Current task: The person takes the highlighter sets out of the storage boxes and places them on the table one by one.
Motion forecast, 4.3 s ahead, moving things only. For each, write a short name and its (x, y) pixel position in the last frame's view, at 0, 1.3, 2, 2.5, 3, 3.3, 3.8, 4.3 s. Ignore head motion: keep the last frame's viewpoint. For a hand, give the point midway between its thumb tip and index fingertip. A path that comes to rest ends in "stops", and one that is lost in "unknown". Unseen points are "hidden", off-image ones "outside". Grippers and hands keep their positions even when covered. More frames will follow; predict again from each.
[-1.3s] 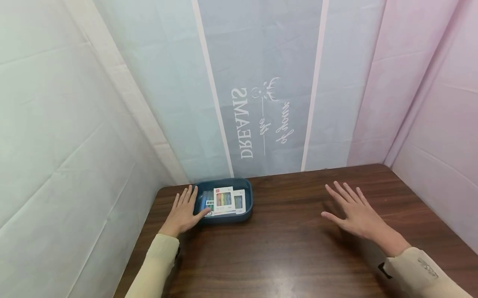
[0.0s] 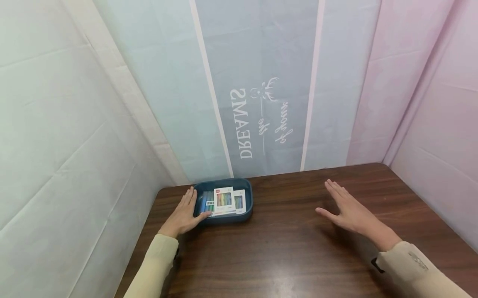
dark blue plastic storage tray: hidden (241, 201) (252, 201) (259, 202) (264, 202) (268, 201) hidden hidden
white box of highlighters: hidden (242, 203) (252, 201) (258, 202) (265, 201) (268, 201) hidden hidden
white box of highlighters: hidden (256, 203) (266, 202) (274, 204) (279, 203) (283, 202) hidden hidden
right hand: (328, 198) (324, 195) (317, 194) (313, 195) unknown

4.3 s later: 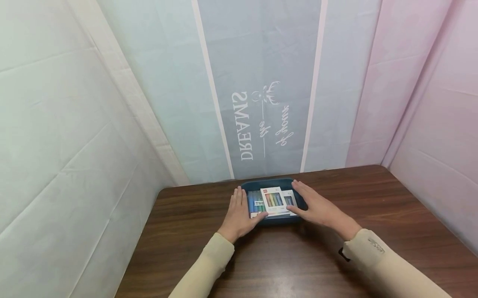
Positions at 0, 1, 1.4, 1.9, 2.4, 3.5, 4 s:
right hand: (295, 198) (288, 205) (287, 206) stops

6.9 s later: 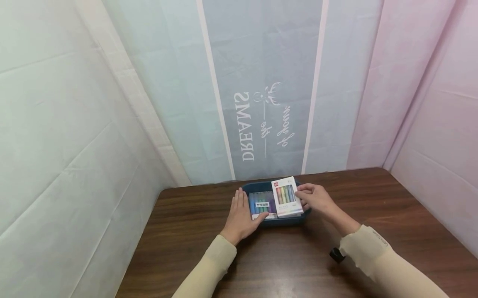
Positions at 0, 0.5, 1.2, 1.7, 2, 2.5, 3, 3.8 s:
white box of highlighters: (287, 196) (288, 199) (286, 209) (285, 216) (284, 222) (284, 233) (279, 244) (267, 251)
right hand: (300, 193) (302, 196) (300, 206) (297, 214) (296, 219) (297, 230) (291, 242) (280, 250)

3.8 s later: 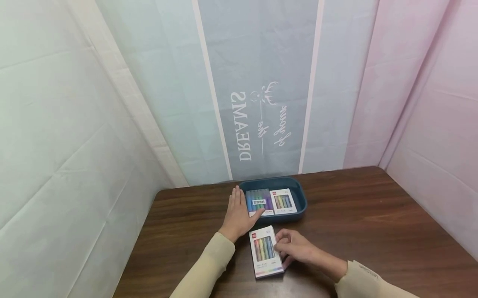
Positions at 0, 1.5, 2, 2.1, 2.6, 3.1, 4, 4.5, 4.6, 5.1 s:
white box of highlighters: (265, 252) (259, 258) stops
right hand: (278, 250) (272, 258) (274, 261) (274, 261) (274, 262) (275, 262) (278, 244) (281, 221) (283, 216) (287, 205)

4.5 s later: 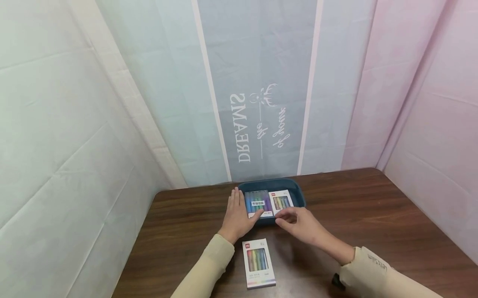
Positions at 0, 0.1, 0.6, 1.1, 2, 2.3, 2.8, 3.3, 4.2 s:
right hand: (280, 222) (282, 217) (286, 206) (288, 202) (287, 199) (287, 197) (286, 200) stops

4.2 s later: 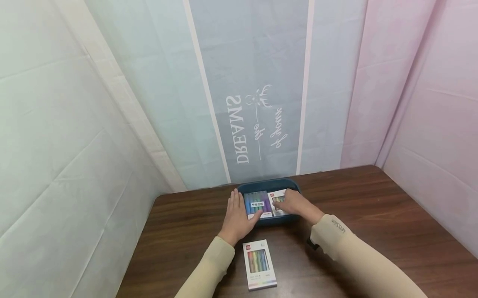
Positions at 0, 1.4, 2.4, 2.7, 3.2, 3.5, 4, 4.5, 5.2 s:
right hand: (284, 203) (291, 194) (288, 198) (288, 198) (289, 197) stops

